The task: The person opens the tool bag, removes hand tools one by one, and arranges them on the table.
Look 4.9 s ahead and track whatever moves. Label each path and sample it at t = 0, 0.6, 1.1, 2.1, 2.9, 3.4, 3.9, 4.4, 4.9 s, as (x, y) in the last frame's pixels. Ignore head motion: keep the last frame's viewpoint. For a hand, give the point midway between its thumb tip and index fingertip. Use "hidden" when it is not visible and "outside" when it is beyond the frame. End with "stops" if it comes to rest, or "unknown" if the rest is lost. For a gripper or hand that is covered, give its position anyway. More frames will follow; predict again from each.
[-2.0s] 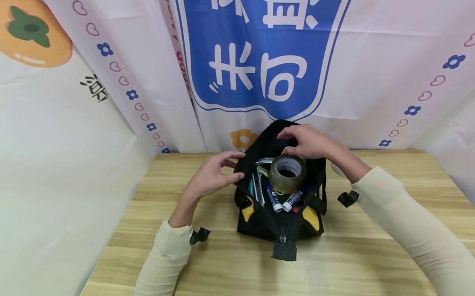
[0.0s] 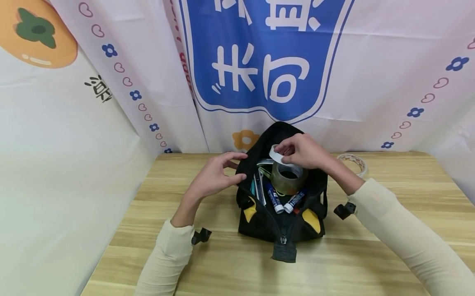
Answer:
white tape roll with yellow core: (281, 155) (286, 146) (306, 132) (348, 154) (342, 176) (341, 183) (342, 181) stops
right hand: (272, 156) (276, 144) (299, 133) (338, 162) (333, 183) (331, 190) (333, 189) (332, 190) (331, 172)

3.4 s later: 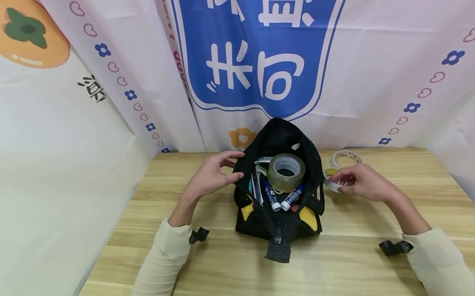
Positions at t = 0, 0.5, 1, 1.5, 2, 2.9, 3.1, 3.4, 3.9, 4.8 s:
right hand: (328, 187) (330, 186) (329, 187) (328, 169) (320, 151) (274, 150) (272, 153) (270, 156) (272, 162) (270, 175)

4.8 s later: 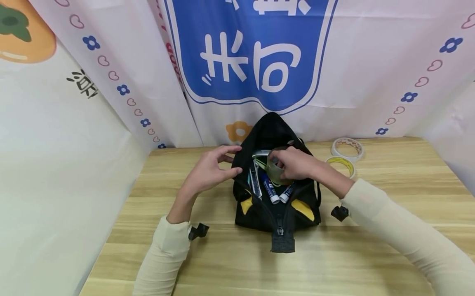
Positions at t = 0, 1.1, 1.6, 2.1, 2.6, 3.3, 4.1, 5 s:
clear packing tape roll: (281, 167) (277, 151) (291, 137) (317, 123) (341, 125) (365, 134) (378, 147) (384, 160)
right hand: (268, 169) (271, 149) (286, 133) (315, 123) (339, 125) (361, 135) (372, 149) (375, 160)

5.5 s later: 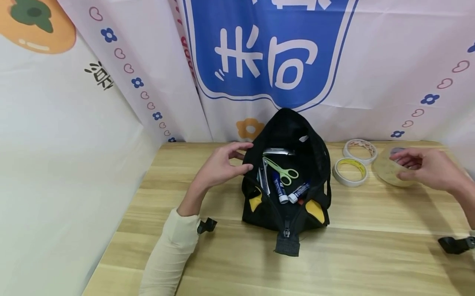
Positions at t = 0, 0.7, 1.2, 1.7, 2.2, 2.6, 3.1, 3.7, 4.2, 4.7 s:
right hand: (386, 167) (380, 170) (367, 158) (339, 141) (311, 134) (291, 138) (277, 146) (268, 157) (267, 160) (267, 155)

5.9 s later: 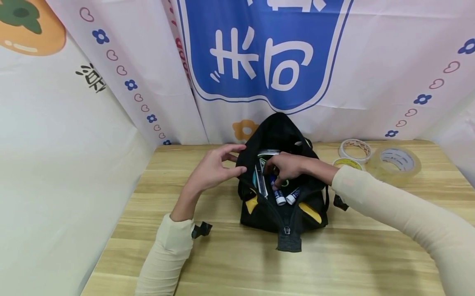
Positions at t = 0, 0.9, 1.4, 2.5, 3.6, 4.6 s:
blue glue stick with white end: (278, 192) (281, 172) (307, 144) (368, 152) (352, 189) (346, 194)
right hand: (262, 181) (273, 165) (305, 140) (372, 153) (352, 192) (345, 195)

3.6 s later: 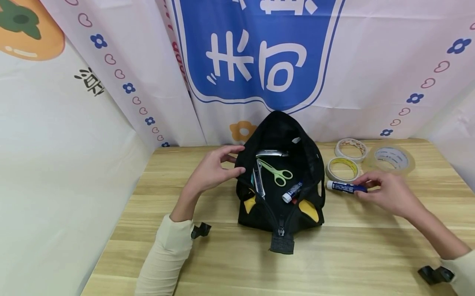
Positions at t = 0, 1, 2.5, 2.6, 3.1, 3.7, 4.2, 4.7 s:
right hand: (347, 190) (341, 194) (307, 143) (302, 143) (279, 144) (265, 158) (267, 168) (265, 170)

